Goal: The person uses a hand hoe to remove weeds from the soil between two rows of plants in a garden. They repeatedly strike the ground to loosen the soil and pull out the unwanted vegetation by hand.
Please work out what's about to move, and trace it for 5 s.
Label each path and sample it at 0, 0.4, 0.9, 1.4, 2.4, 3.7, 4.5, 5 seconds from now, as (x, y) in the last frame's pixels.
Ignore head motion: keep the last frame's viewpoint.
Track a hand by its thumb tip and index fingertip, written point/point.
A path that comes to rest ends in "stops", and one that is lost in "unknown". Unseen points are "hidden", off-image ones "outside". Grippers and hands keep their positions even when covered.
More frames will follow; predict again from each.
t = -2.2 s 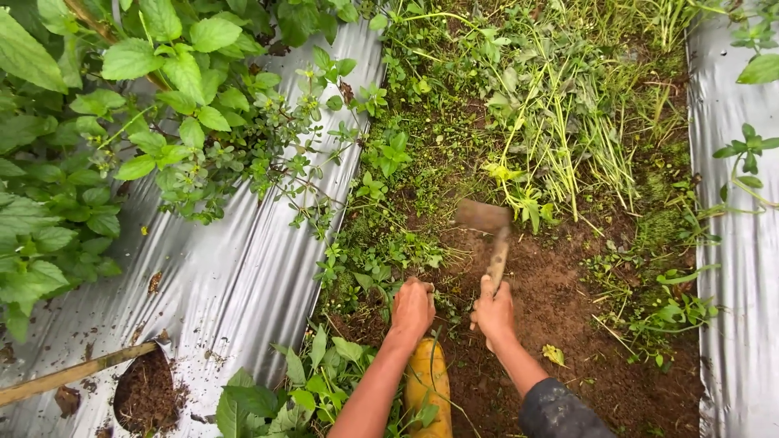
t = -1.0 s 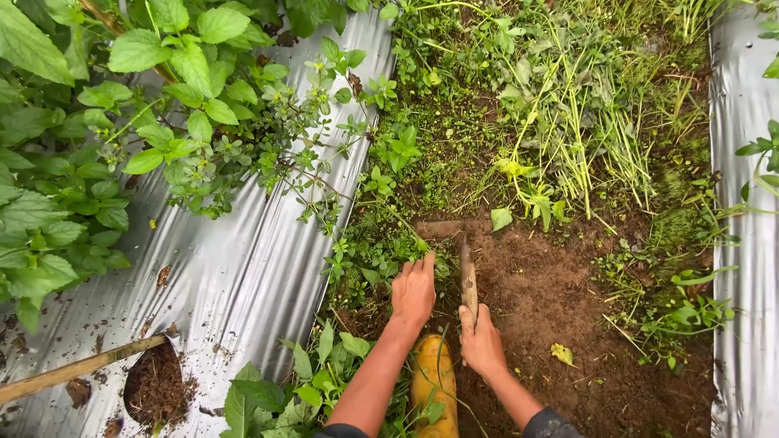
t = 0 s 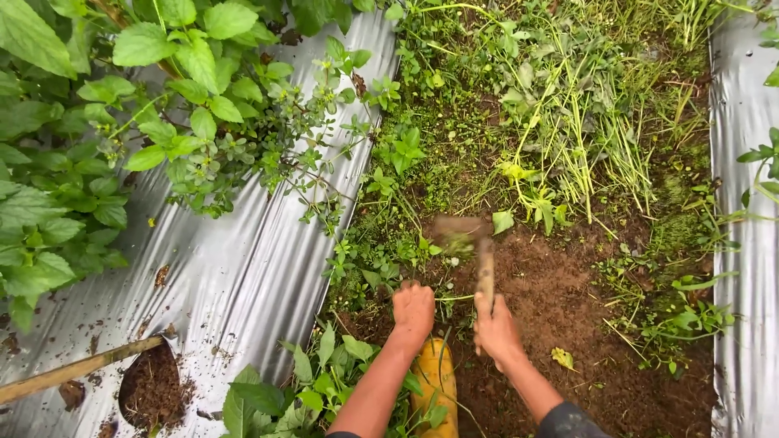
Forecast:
hand hoe with wooden handle: (484, 264) (485, 259) (479, 313) (493, 272) (476, 289) (516, 273) (484, 285) (459, 243)
left hand: (420, 297)/(424, 310) (422, 299)/(422, 308) (427, 304)/(437, 284) (426, 313)/(433, 321) (427, 319)/(433, 326) (423, 324)/(440, 292) (423, 281)/(426, 264) (405, 275)/(402, 263)
right hand: (481, 291)/(479, 299) (475, 298)/(474, 297) (480, 357)/(479, 367) (485, 310)/(481, 317) (480, 329)/(477, 337) (513, 305)/(508, 309) (482, 334)/(482, 342) (457, 269)/(455, 281)

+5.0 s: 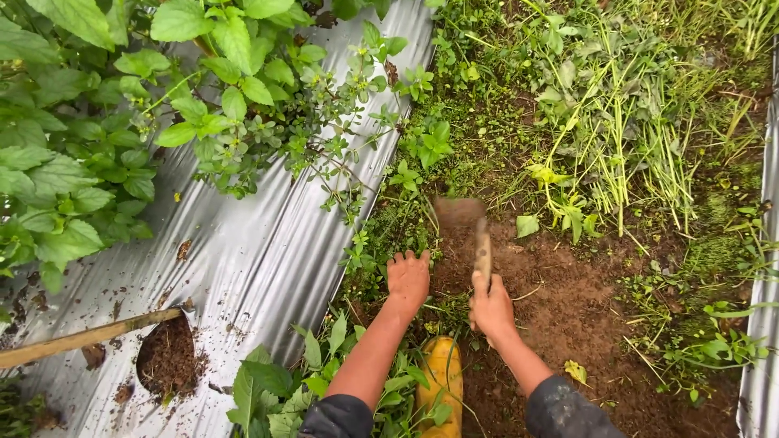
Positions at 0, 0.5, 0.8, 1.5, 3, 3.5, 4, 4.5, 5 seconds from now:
hand hoe with wooden handle: (482, 247) (464, 239) (467, 234) (457, 269) (497, 261) (471, 278) (505, 263) (477, 280) (486, 276)
left hand: (423, 274)/(421, 261) (421, 277)/(419, 260) (417, 280)/(412, 262) (425, 272)/(429, 258) (421, 292)/(422, 283) (420, 286)/(427, 267) (419, 288)/(428, 275) (414, 289)/(418, 296) (413, 297)/(420, 307)
right hand: (477, 273)/(474, 285) (466, 263)/(464, 275) (468, 257)/(466, 269) (456, 302)/(460, 310) (476, 301)/(474, 307) (465, 319)/(467, 330) (483, 303)/(477, 312) (472, 313)/(471, 322) (474, 318)/(471, 322)

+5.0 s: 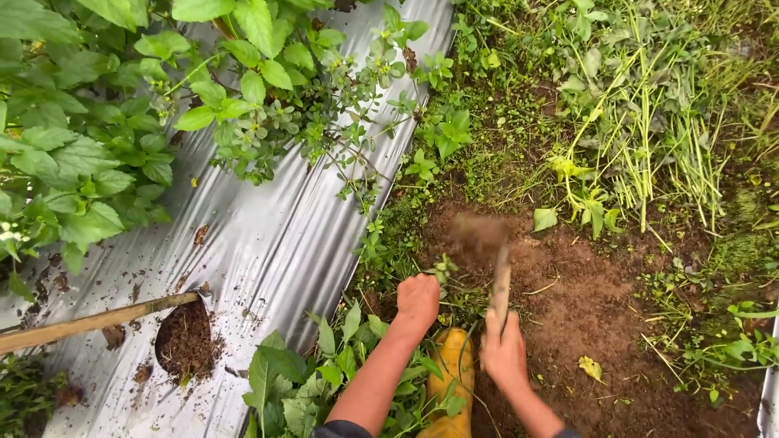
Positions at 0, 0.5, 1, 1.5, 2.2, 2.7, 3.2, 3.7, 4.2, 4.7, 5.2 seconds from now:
hand hoe with wooden handle: (502, 271) (494, 237) (459, 261) (452, 257) (494, 259) (498, 252) (461, 274) (469, 303) (510, 303) (558, 307) (558, 306)
clump of loose small weeds: (463, 304) (463, 304) (463, 304) (463, 304) (463, 304) (463, 304) (463, 304) (463, 304) (463, 304) (487, 329) (415, 296)
left hand: (425, 291)/(432, 301) (422, 303)/(423, 311) (422, 300)/(422, 308) (421, 302)/(423, 307) (414, 308)/(423, 306) (430, 316)/(430, 313) (426, 314)/(430, 317) (427, 307)/(440, 272) (447, 314)/(447, 289) (484, 330)/(523, 301) (426, 289)/(437, 265)
right hand: (489, 313)/(485, 317) (473, 282)/(472, 292) (467, 291)/(465, 303) (451, 297)/(450, 307) (480, 302)/(476, 310) (480, 290)/(477, 298) (461, 309)/(468, 313) (470, 354)/(471, 363) (511, 343)/(509, 356) (542, 346)/(533, 353) (541, 349)/(532, 354)

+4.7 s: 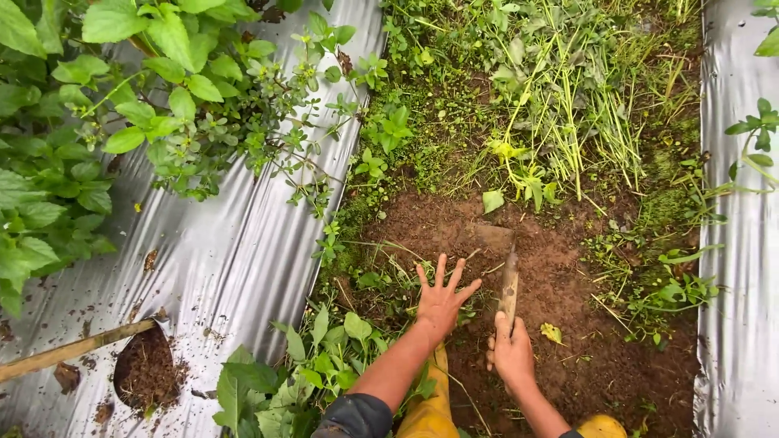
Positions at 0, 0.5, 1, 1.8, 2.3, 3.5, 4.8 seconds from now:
hand hoe with wooden handle: (510, 276) (511, 275) (475, 280) (471, 239) (485, 271) (555, 309) (646, 359)
clump of loose small weeds: (432, 301) (368, 283) stops
left hand: (448, 310)/(480, 276) (388, 279)/(396, 254) (394, 287)/(405, 251) (412, 284)/(400, 261) (418, 273)/(410, 257) (461, 296)/(460, 292) (453, 341)/(443, 349)
right hand: (500, 314)/(494, 323) (500, 318)/(494, 325) (461, 321)/(457, 330) (459, 273)/(456, 287) (472, 305)/(467, 314) (525, 345)/(519, 357) (591, 378)/(587, 388)

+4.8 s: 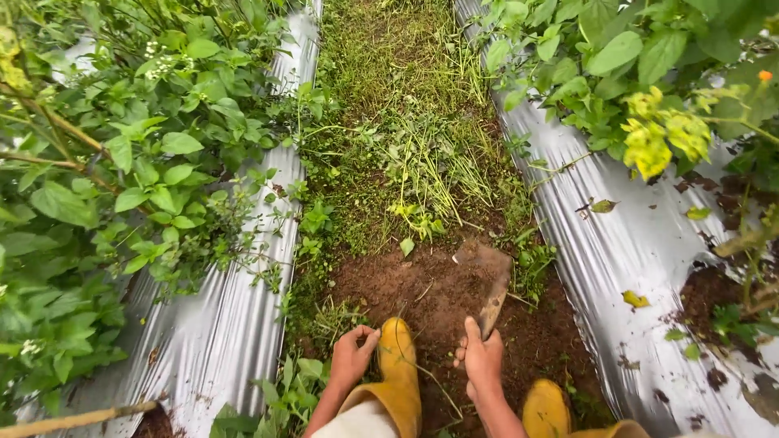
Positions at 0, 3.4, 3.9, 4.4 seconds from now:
hand hoe with wooden handle: (495, 296) (536, 160) (520, 180) (521, 215)
left hand: (377, 333)/(375, 344) (377, 237)/(381, 236) (465, 150)/(476, 143) (471, 198)/(479, 190)
right hand: (469, 322)/(471, 332) (509, 187)/(516, 200) (495, 204)/(501, 216) (493, 242)/(500, 255)

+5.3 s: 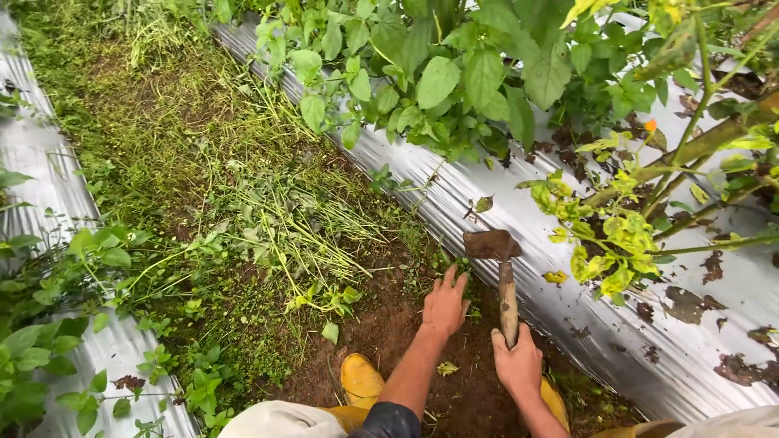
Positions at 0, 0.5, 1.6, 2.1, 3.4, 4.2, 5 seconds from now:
hand hoe with wooden handle: (505, 282) (487, 279) (499, 290) (480, 290) (510, 285) (468, 312) (475, 319)
left hand: (465, 300)/(465, 275) (448, 294)/(440, 283) (439, 311)/(435, 306) (434, 313)/(429, 309) (437, 323)/(458, 294) (441, 326)/(439, 336) (442, 319)/(438, 328)
right hand: (498, 332)/(506, 342) (489, 330)/(507, 336) (491, 340)/(506, 345) (485, 337)/(501, 340) (496, 339)/(508, 349) (482, 366)/(495, 360) (484, 375)/(500, 370)

